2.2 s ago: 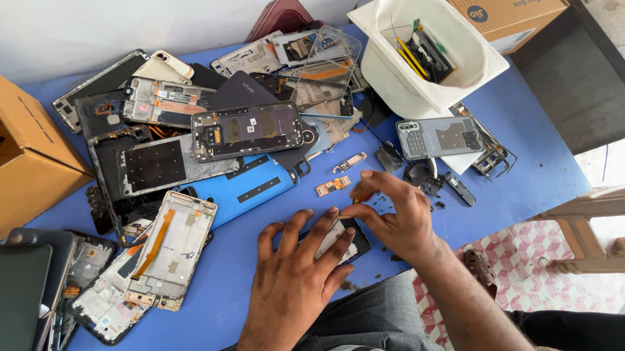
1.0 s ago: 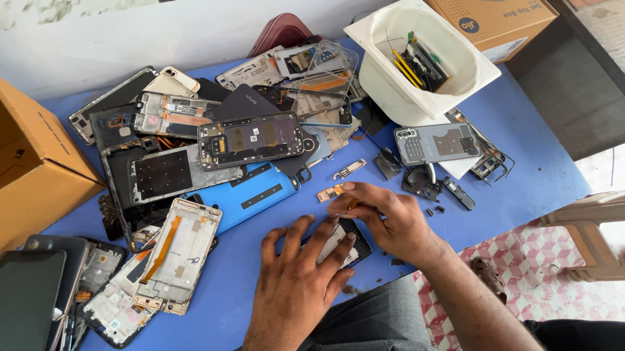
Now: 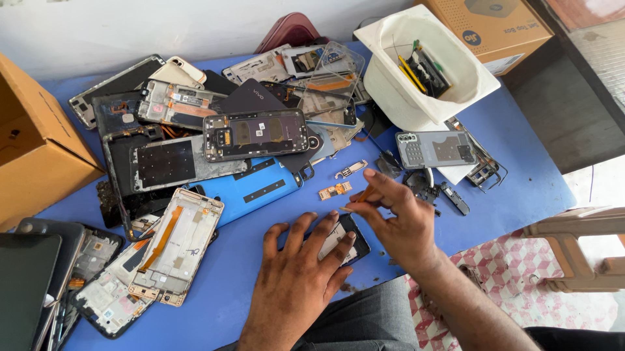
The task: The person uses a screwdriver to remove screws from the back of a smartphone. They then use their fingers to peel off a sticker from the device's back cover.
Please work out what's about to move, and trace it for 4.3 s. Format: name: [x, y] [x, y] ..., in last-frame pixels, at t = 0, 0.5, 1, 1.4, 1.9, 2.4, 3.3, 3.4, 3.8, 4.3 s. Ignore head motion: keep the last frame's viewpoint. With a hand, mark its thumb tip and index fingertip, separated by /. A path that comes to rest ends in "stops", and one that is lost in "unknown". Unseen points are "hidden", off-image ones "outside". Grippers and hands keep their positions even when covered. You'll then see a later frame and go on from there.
gold precision screwdriver: [363, 195] [364, 195] [363, 195] [362, 202] [364, 194] [364, 197] [459, 184] [456, 190] [439, 193] [432, 191]
right hand: [353, 203]/[371, 170] [353, 201]/[373, 171] [353, 203]/[364, 173] [358, 208]/[367, 182] [364, 202]/[368, 170] [365, 198]/[373, 175] [444, 186]/[492, 163] [441, 194]/[482, 168] [428, 197]/[462, 174] [421, 196]/[451, 172]

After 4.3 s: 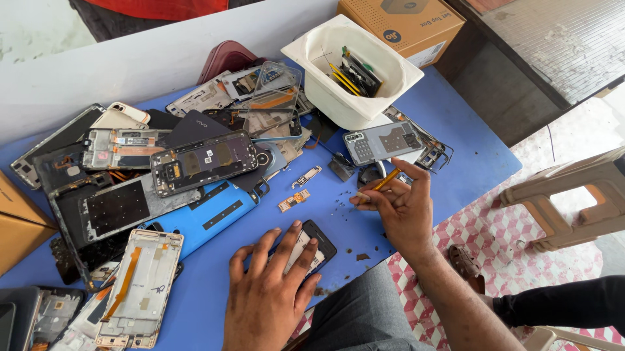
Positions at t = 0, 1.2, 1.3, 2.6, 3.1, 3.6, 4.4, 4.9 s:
left hand: [320, 278]/[311, 244] [352, 215]/[340, 206] [351, 211]/[341, 208] [362, 220]/[333, 194] [354, 216]/[336, 202] [346, 211]/[337, 208] stops
right hand: [374, 190]/[395, 161] [368, 181]/[394, 149] [368, 181]/[394, 149] [374, 180]/[403, 151] stops

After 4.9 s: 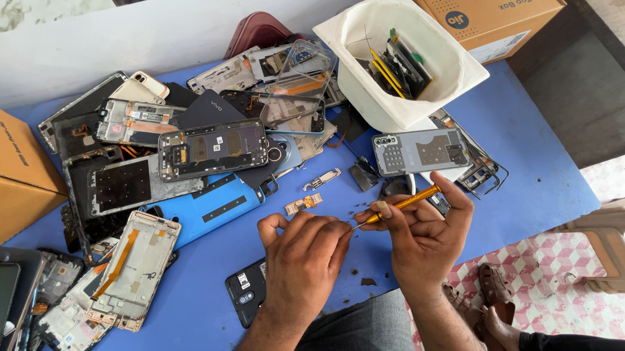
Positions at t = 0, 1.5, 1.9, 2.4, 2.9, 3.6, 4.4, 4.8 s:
gold precision screwdriver: [402, 204] [393, 223] [382, 220] [338, 221] [330, 217] [325, 218] [300, 236] [292, 231]
left hand: [353, 234]/[345, 230] [353, 235]/[343, 234] [306, 275]/[279, 241] [245, 312]/[225, 279] [244, 308]/[224, 275] [243, 308]/[224, 275] [266, 340]/[230, 271] [264, 335]/[256, 293]
right hand: [390, 205]/[431, 178] [372, 226]/[418, 206] [370, 224]/[410, 193] [327, 227]/[350, 195] [319, 225]/[337, 195] [317, 225]/[330, 195] [299, 246]/[298, 220] [295, 247]/[283, 214]

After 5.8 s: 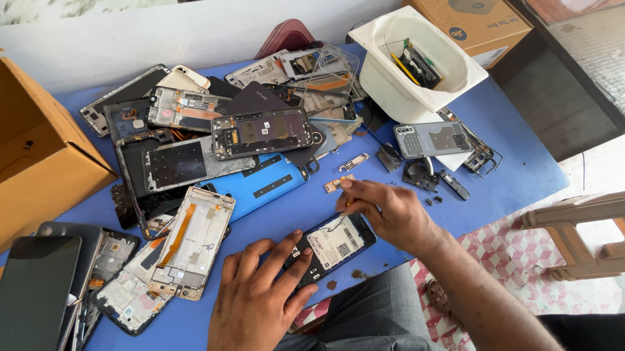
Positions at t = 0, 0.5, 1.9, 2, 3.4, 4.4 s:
gold precision screwdriver: [349, 200] [352, 200] [360, 198] stops
left hand: [315, 290]/[305, 255] [314, 290]/[304, 255] [321, 284]/[308, 252] [325, 276]/[310, 249] [342, 217]/[341, 213] [339, 219]/[335, 214]
right hand: [350, 203]/[346, 183] [354, 210]/[358, 188] [351, 203]/[368, 176] [348, 205]/[363, 175] [357, 199]/[365, 177] [363, 191]/[361, 171]

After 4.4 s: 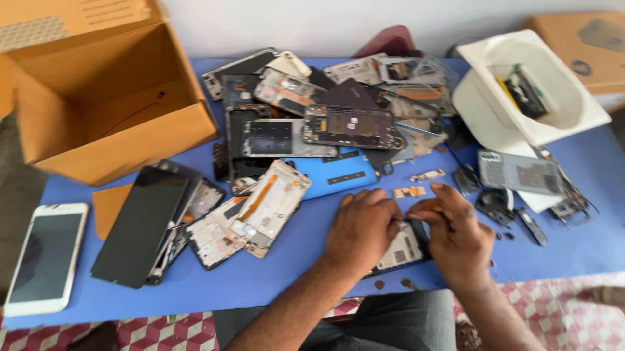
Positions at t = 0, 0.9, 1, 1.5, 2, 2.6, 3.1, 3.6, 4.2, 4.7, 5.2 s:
gold precision screwdriver: [430, 208] [519, 224] [535, 224] [508, 216] [499, 221] [505, 225] [456, 228] [457, 225] [469, 235] [486, 296] [486, 322]
left hand: [399, 225]/[395, 219] [366, 265]/[353, 225] [356, 265]/[345, 223] [354, 265]/[343, 224] [354, 265]/[342, 225] [355, 259]/[345, 223] [404, 242]/[405, 234] [407, 254]/[400, 240] [405, 249]/[405, 244] [402, 280]/[400, 275] [404, 298]/[400, 302]
right hand: [432, 205]/[438, 184] [505, 224]/[562, 209] [522, 222]/[583, 209] [493, 221]/[531, 193] [485, 224]/[521, 202] [488, 227]/[534, 204] [442, 231]/[485, 202] [443, 231]/[486, 202] [457, 241]/[499, 218] [479, 298]/[523, 288] [468, 319]/[460, 299]

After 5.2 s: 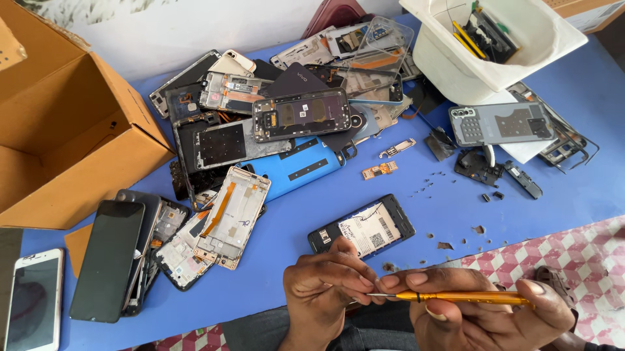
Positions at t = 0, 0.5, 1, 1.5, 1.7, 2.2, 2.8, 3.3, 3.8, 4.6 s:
gold precision screwdriver: [455, 296] [466, 312] [498, 238] [431, 216] [420, 212] [413, 209] [408, 210] [403, 211] [405, 209] [415, 200]
left hand: [370, 284]/[364, 289] [380, 300]/[375, 297] [402, 246]/[412, 231] [369, 232]/[398, 225] [369, 231]/[393, 223] [370, 229]/[390, 219] [370, 227]/[387, 222] [368, 226]/[385, 215] [365, 221]/[378, 210] [354, 207]/[362, 196]
right hand: [436, 296]/[426, 276] [439, 313]/[436, 297] [474, 238]/[553, 234] [418, 217]/[453, 193] [413, 213]/[436, 191] [408, 205]/[427, 186] [402, 207]/[420, 189] [398, 210]/[415, 191] [398, 208]/[417, 188] [407, 203]/[429, 176]

